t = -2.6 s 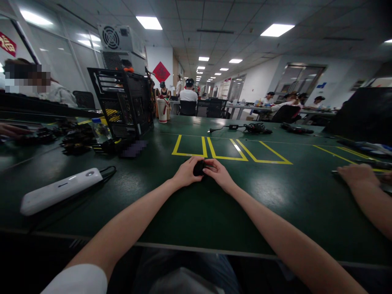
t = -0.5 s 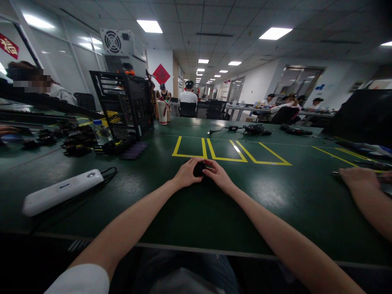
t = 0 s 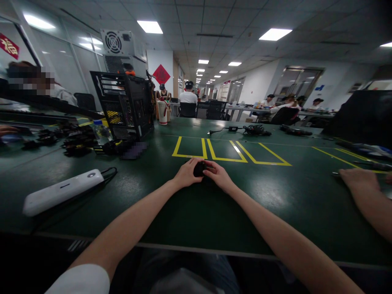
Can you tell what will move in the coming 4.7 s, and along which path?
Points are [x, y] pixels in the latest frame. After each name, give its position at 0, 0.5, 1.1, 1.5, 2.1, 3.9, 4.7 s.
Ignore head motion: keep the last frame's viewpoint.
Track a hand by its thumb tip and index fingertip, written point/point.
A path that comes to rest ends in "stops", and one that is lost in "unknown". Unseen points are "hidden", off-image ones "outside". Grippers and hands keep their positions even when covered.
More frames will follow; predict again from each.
black computer mouse: [199, 169] [199, 169] [199, 170] [199, 169] [200, 167] hidden [89, 198]
right hand: [205, 172]/[204, 163] [205, 173]/[205, 164] [205, 175]/[205, 165] [205, 175]/[204, 163] [206, 176]/[208, 163] [204, 257]/[205, 216] [281, 212]/[281, 206]

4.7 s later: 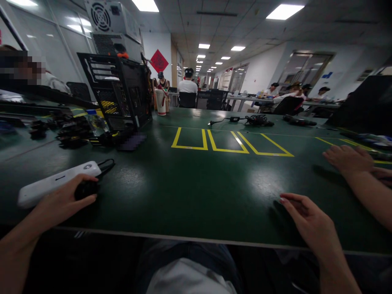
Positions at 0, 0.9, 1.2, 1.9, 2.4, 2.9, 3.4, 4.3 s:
black computer mouse: [86, 189] [201, 152] [198, 157] stops
left hand: [96, 190]/[96, 180] [203, 158]/[203, 145] [202, 167]/[205, 148] stops
right hand: [284, 203]/[284, 197] [203, 150]/[203, 148] [203, 158]/[203, 152] stops

